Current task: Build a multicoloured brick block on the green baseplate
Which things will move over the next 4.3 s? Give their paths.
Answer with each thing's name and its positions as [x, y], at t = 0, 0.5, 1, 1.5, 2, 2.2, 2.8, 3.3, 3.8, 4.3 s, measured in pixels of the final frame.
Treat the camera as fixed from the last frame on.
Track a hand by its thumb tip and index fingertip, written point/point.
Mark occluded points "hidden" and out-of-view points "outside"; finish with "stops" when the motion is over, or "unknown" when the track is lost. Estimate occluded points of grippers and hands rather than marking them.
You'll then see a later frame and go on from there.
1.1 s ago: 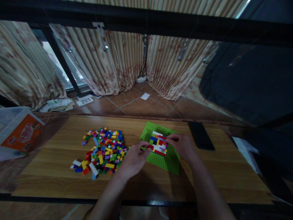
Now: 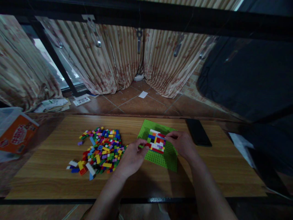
left hand: [148, 147]/[149, 145] [148, 147]/[149, 145] [147, 147]/[149, 145] [148, 148]/[149, 146] [148, 146]/[149, 146] [148, 146]/[148, 142] [151, 151]/[153, 138] stops
right hand: [165, 137]/[165, 139] [165, 138]/[165, 139] [161, 135]/[161, 136] [159, 135]/[160, 136] [168, 133]/[168, 136] [162, 138]/[162, 137] [164, 136]/[162, 139] [164, 135]/[163, 137] [161, 136]/[161, 137] [160, 136]/[162, 136]

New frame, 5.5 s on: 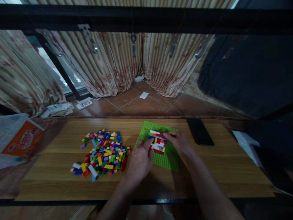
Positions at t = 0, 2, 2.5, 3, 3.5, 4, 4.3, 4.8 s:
small purple brick: hidden hidden [163, 141] [162, 149] [162, 149] [162, 150] [164, 149] [161, 148]

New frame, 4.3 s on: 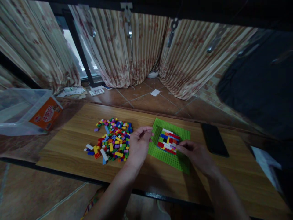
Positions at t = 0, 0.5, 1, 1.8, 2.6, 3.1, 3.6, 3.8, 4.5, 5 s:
small purple brick: [176, 149] [172, 147] [158, 147] hidden hidden hidden hidden hidden hidden hidden
small yellow brick: [140, 141] [140, 141] [140, 141] hidden [166, 140] [176, 150] [175, 150] [175, 150] hidden hidden
left hand: [152, 131]/[154, 130] [150, 129]/[152, 129] [122, 121]/[122, 118] [127, 123]/[128, 121] [147, 136]/[150, 139] [152, 138]/[154, 140] [152, 140]/[154, 143] [152, 141]/[154, 144] [151, 141]/[153, 143] [149, 137]/[152, 138]
right hand: [175, 146]/[177, 150] [170, 145]/[179, 153] [159, 145]/[162, 150] [140, 142]/[137, 143] [164, 142]/[165, 141] [177, 152]/[177, 155] [173, 151]/[177, 152] stops

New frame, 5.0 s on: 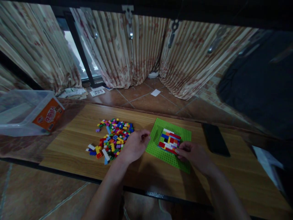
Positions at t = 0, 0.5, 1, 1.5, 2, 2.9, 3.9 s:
small lime green brick: hidden [136, 144] [136, 144] [144, 143] [152, 141] [180, 150] [179, 150]
left hand: [150, 137]/[153, 138] [134, 121]/[135, 122] [132, 121]/[133, 121] [130, 122]/[131, 121] [136, 123]/[136, 123] [148, 127]/[148, 126] [147, 127]/[147, 126]
right hand: [173, 149]/[179, 153] [180, 137]/[181, 144] [145, 147]/[138, 143] [140, 144]/[137, 145] [154, 144]/[149, 139] [180, 152]/[177, 151] [177, 153]/[179, 153]

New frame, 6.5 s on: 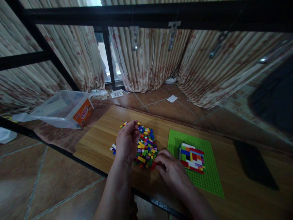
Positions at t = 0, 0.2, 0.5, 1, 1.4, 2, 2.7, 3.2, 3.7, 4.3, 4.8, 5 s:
long red brick: [155, 164] [156, 164] [156, 165] [193, 146] [189, 148] stops
left hand: [137, 122]/[137, 122] [138, 123]/[138, 123] [140, 123]/[141, 122] [149, 126]/[148, 124] [152, 127]/[150, 125] [161, 131]/[158, 129] [167, 134]/[163, 131] [170, 137]/[166, 133] [171, 136]/[168, 134] [167, 135]/[164, 133] [135, 124]/[133, 122] [133, 123]/[131, 122]
right hand: [159, 165]/[154, 165] [159, 166]/[154, 165] [159, 166]/[156, 169] [197, 148]/[192, 147] [194, 149]/[190, 148] [191, 148]/[189, 148] [192, 149]/[190, 148] [190, 149]/[191, 138] [203, 143]/[198, 140] [191, 145]/[187, 144] [192, 146]/[189, 145] [195, 144]/[192, 142]

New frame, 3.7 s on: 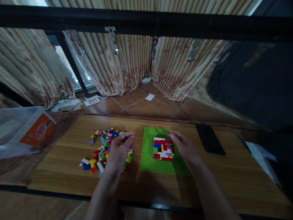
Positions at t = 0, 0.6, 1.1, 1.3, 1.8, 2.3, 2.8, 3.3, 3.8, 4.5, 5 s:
narrow yellow brick: hidden hidden hidden hidden hidden hidden [115, 167] [151, 136] [168, 134] [169, 137] [170, 137]
left hand: [137, 137]/[136, 134] [133, 136]/[131, 134] [96, 133]/[97, 132] [94, 133]/[94, 132] [75, 136]/[77, 133] [71, 137]/[74, 134] [73, 135]/[74, 133] [80, 134]/[79, 132] [95, 131]/[93, 130] [97, 132]/[96, 129] [98, 131]/[97, 129]
right hand: [169, 135]/[167, 133] [161, 139]/[159, 139] [162, 140]/[161, 139] [162, 138]/[161, 136] [116, 168]/[112, 165] [104, 175]/[105, 168] [117, 167]/[116, 166] [150, 139]/[149, 138] [170, 135]/[168, 134] [169, 137]/[166, 139] [168, 137]/[168, 138]

